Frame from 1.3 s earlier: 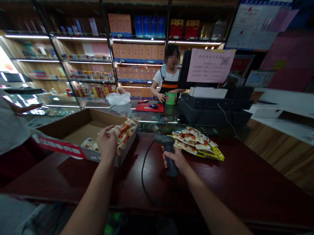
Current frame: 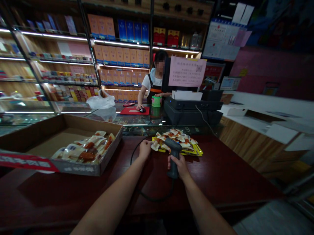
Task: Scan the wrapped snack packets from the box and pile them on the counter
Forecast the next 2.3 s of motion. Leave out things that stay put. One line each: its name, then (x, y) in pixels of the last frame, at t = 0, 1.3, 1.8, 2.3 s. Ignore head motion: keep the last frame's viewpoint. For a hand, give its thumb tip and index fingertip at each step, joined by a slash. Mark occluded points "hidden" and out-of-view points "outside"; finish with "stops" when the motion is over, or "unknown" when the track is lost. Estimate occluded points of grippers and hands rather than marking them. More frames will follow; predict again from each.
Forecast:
dark gray handheld barcode scanner: (174, 156) (168, 160) (167, 158) (143, 156)
white and orange snack packet: (158, 144) (149, 145) (146, 141) hidden
left hand: (152, 142)/(151, 144) (145, 141)/(147, 143) (140, 137)/(141, 141) unknown
right hand: (171, 155)/(171, 155) (164, 159)/(164, 157) (163, 156)/(161, 154) (138, 153)/(138, 151)

